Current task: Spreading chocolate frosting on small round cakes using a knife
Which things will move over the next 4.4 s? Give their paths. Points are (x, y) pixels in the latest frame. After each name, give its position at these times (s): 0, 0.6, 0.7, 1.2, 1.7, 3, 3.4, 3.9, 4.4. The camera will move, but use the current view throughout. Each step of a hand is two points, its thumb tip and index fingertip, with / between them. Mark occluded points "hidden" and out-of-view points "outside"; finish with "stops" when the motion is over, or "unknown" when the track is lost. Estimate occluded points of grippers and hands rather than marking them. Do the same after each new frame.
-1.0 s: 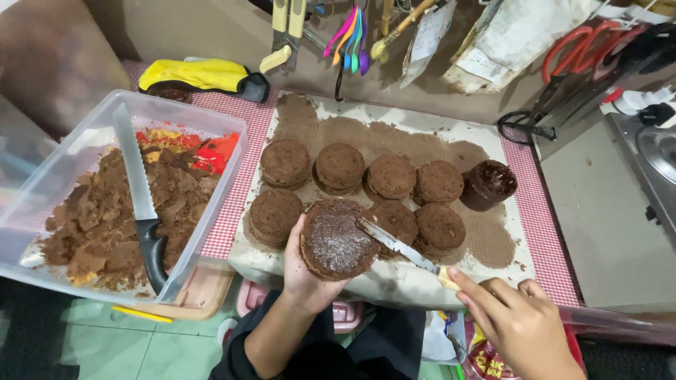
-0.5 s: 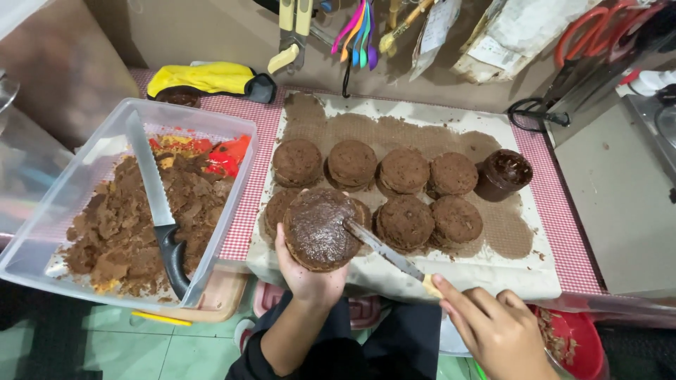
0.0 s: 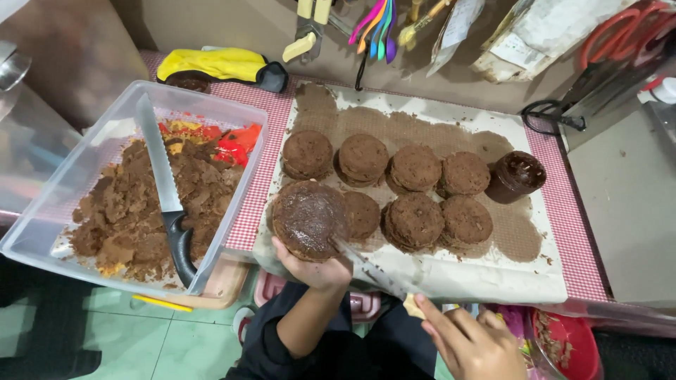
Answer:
round chocolate cake layer with frosting: (311, 220) (309, 213) (308, 210) (319, 239) (333, 240) (343, 265) (359, 271) (317, 265) (288, 254)
frosting spatula with cream handle: (391, 286) (372, 286) (398, 250) (380, 257) (393, 256) (423, 261) (475, 271) (447, 268) (405, 274)
left hand: (274, 240)/(282, 204) (274, 225)/(293, 193) (271, 214)/(296, 189) (279, 226)/(309, 197) (294, 230)/(323, 203) (307, 238)/(346, 220) (319, 248)/(355, 226) (278, 247)/(317, 224) (252, 230)/(293, 209)
right hand: (426, 325)/(422, 298) (415, 317)/(408, 289) (441, 298)/(435, 269) (412, 302)/(406, 272) (420, 308)/(413, 279) (469, 283)/(462, 266) (523, 301)/(520, 278) (492, 302)/(487, 278) (451, 304)/(440, 275)

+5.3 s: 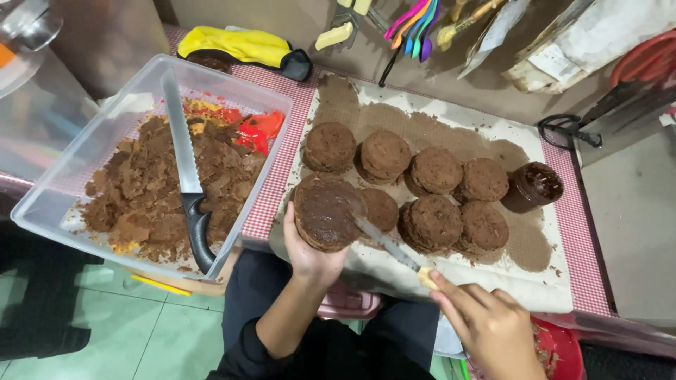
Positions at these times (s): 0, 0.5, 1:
round chocolate cake layer with frosting: (328, 211) (336, 191) (386, 190)
frosting spatula with cream handle: (408, 261) (409, 266) (496, 272)
left hand: (292, 205)/(320, 184) (304, 186)/(327, 166) (400, 194)/(405, 168)
right hand: (437, 299)/(436, 273) (446, 307)/(445, 282) (519, 313)/(524, 295)

